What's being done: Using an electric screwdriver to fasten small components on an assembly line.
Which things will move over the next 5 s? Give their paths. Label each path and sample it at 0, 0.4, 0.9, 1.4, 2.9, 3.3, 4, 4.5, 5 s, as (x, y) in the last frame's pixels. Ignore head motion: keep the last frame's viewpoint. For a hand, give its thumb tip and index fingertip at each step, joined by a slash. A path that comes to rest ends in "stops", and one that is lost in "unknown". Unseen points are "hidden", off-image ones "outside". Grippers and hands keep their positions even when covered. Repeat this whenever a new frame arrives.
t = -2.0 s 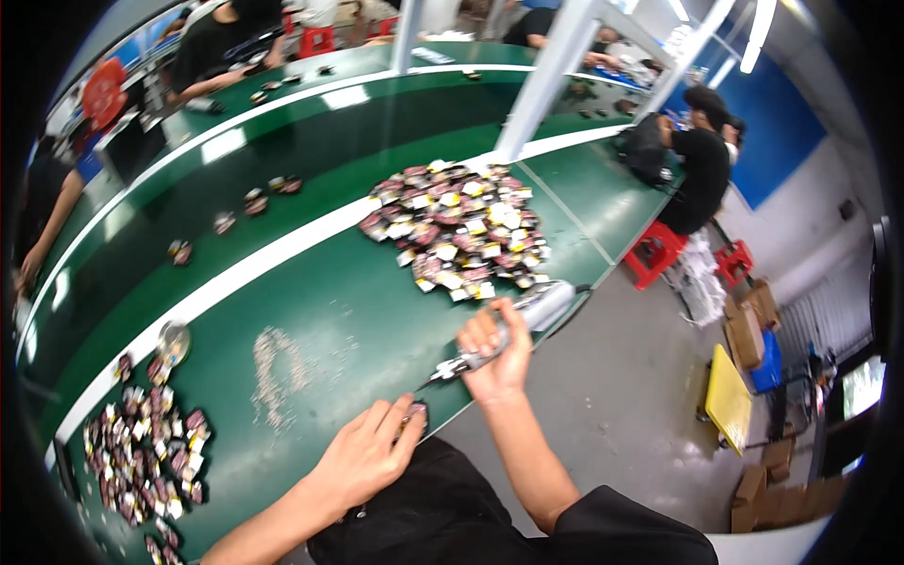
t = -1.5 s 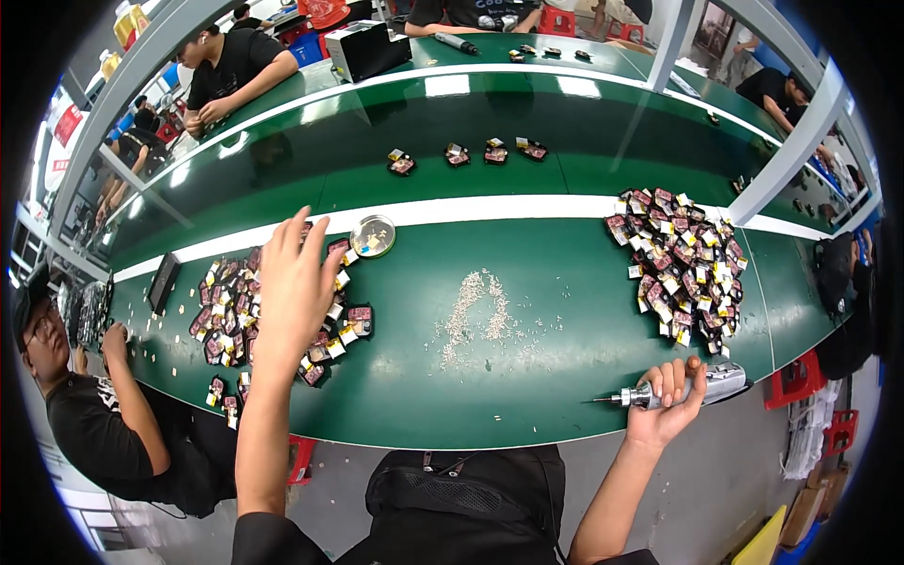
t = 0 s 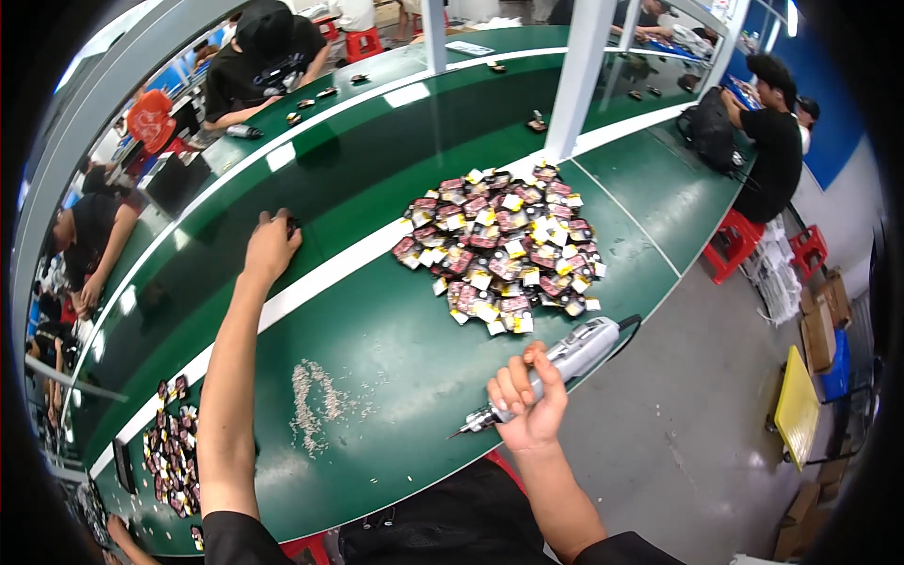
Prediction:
silver electric screwdriver: (544, 374) (545, 372) (549, 375) (539, 381) (442, 482) (439, 482) (519, 421) (551, 373) (551, 373)
handful of small black components: (291, 225) (468, 179) hidden hidden hidden hidden hidden hidden hidden
small black component with pink label: (537, 123) (537, 123) (537, 123) (537, 123) (537, 123) (537, 123) (537, 123) (537, 123) (464, 153)
left hand: (298, 231)/(289, 217) (478, 196)/(473, 162) (299, 327)/(297, 301) (289, 440)/(284, 430) (368, 512)/(383, 514) (380, 503)/(390, 508) (408, 468)/(398, 452) (434, 172)/(446, 154) (454, 152)/(462, 133)
right hand: (543, 354)/(534, 361) (541, 354)/(532, 358) (557, 348)/(545, 353) (562, 339)/(552, 347) (469, 447)/(444, 453) (464, 455)/(440, 459) (539, 389)/(524, 397) (550, 353)/(540, 361) (543, 368)/(533, 371)

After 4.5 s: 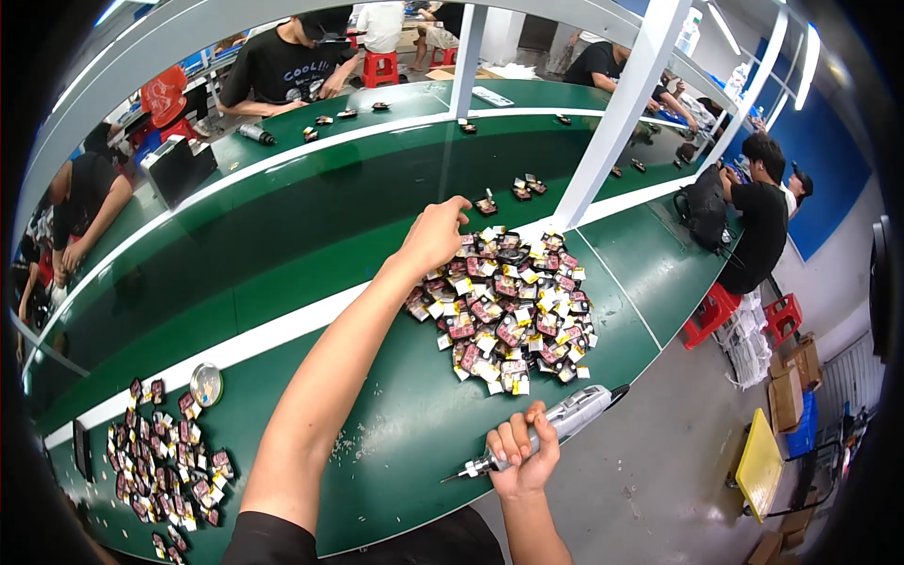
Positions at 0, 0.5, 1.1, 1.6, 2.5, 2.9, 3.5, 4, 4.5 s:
silver electric screwdriver: (541, 432) (541, 433) (542, 424) (541, 445) (499, 499) (540, 480) (517, 454) (516, 462) (504, 458)
small black component with pink label: (486, 205) (474, 209) (463, 199) (433, 452) (451, 481) stops
left hand: (447, 225)/(461, 208) (465, 205)/(474, 187) (459, 209)/(459, 189) (425, 473)/(435, 438) (434, 498)/(439, 479) (427, 511)/(437, 481) stops
right hand: (541, 415)/(532, 421) (534, 428)/(524, 429) (531, 421)/(524, 422) (543, 431)/(534, 437) (492, 485)/(485, 488) (574, 464)/(544, 470) (562, 425)/(522, 437) (545, 437)/(510, 450) (492, 450)/(489, 456)

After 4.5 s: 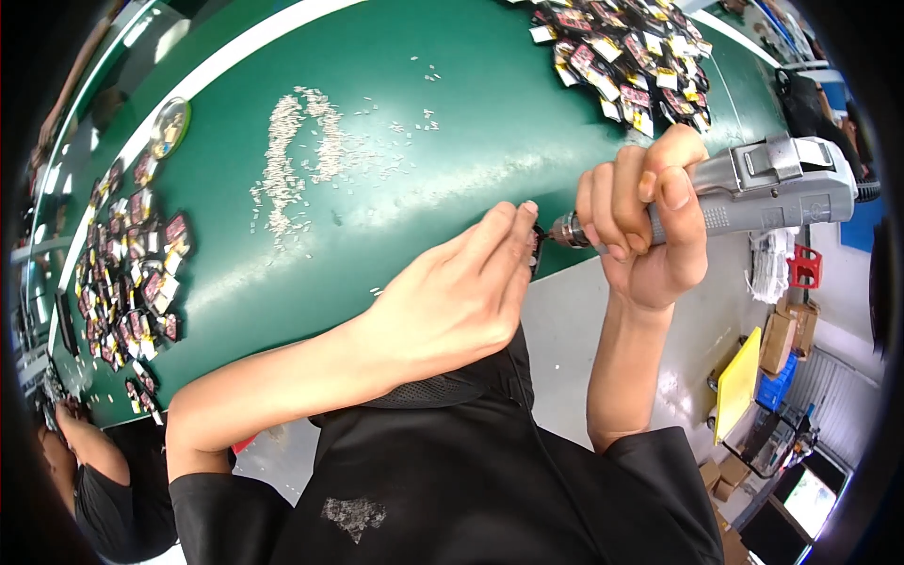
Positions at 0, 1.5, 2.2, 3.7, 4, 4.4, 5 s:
silver electric screwdriver: (692, 202) (628, 229) (616, 288) (602, 310) (607, 314) (614, 315) (605, 324)
left hand: (492, 279)/(518, 235) (246, 225)/(241, 223) (363, 335)/(363, 333) (426, 346)/(433, 358) (436, 341)/(438, 351) (430, 354)/(437, 357) (410, 354)/(427, 371)
right hand: (682, 179)/(656, 195) (663, 193)/(641, 201) (700, 229)/(675, 232) (712, 250)/(676, 265) (715, 258)/(675, 274) (736, 268)/(697, 266) (726, 276)/(690, 275)

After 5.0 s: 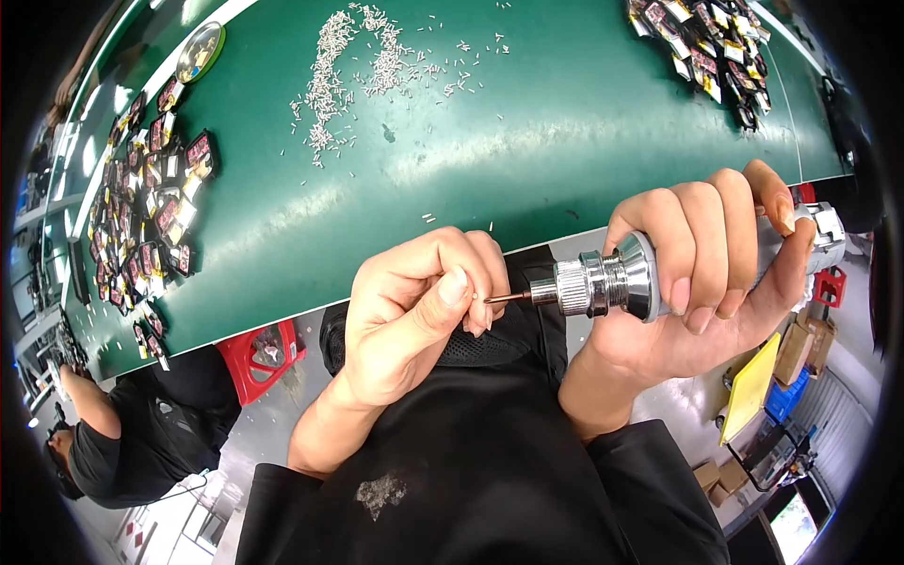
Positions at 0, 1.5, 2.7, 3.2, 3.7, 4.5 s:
silver electric screwdriver: (692, 266) (703, 187) (708, 183) (685, 251) (664, 245) (752, 180)
small black component with pink label: hidden hidden outside (626, 184) (628, 182) (601, 182)
left hand: (461, 284)/(476, 310) outside/(311, 0) outside (543, 202)/(587, 164) (548, 214)/(572, 178) (512, 227)/(559, 181)
right hand: (814, 228)/(786, 217) (729, 157)/(716, 157) (721, 163)/(704, 165) (705, 223)/(686, 230) (654, 219)/(637, 222) (823, 177)/(780, 147)

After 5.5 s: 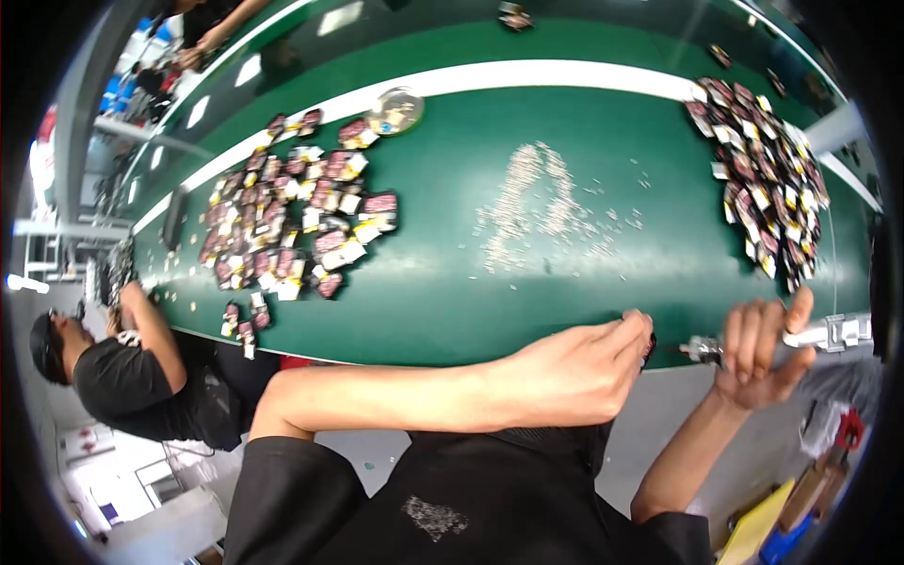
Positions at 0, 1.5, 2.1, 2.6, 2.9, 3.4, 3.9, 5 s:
silver electric screwdriver: (770, 340) (725, 387) (700, 405) (721, 384) (729, 353) (724, 331) (725, 337) (695, 382)
small black component with pink label: (516, 18) (516, 18) (516, 18) (516, 18) (516, 18) (417, 28) (402, 31) (673, 330)
left hand: (598, 371)/(629, 331) (540, 363)/(544, 378) (554, 397)/(559, 408) (575, 373)/(574, 376) (465, 198)/(476, 184) (409, 46)/(408, 33) (407, 37)/(399, 19) (624, 335)/(659, 312)
right hand: (812, 351)/(792, 325) (793, 362)/(775, 363) (785, 384)/(760, 385) (791, 374)/(765, 370) (758, 329)/(745, 330) (742, 305)/(729, 309) (739, 314)/(726, 318) (690, 362)/(683, 365)

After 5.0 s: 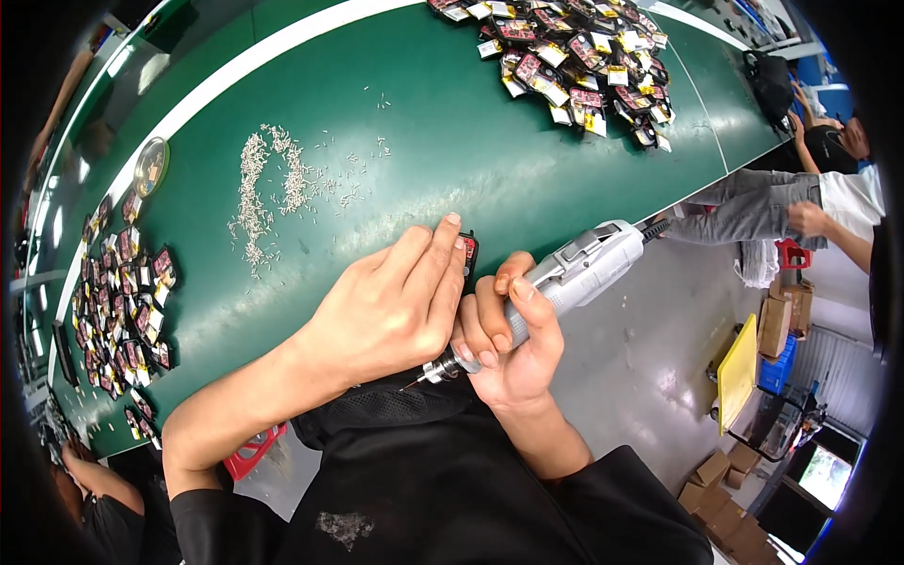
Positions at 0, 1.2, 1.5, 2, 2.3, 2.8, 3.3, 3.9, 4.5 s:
silver electric screwdriver: (537, 299) (609, 215) (601, 213) (596, 231) (588, 236) (591, 231) (598, 245) (612, 224) (598, 212)
left hand: (429, 279)/(453, 238) (419, 306)/(450, 260) (421, 306)/(450, 262) (428, 323)/(453, 262) stops
right hand: (520, 279)/(509, 286) (691, 169)/(628, 174) (672, 172)/(610, 176) (681, 173)/(629, 187) (665, 174)/(621, 188) (662, 172)/(620, 185) (681, 192)/(628, 201) (694, 183)/(635, 183) (609, 173)/(564, 189)

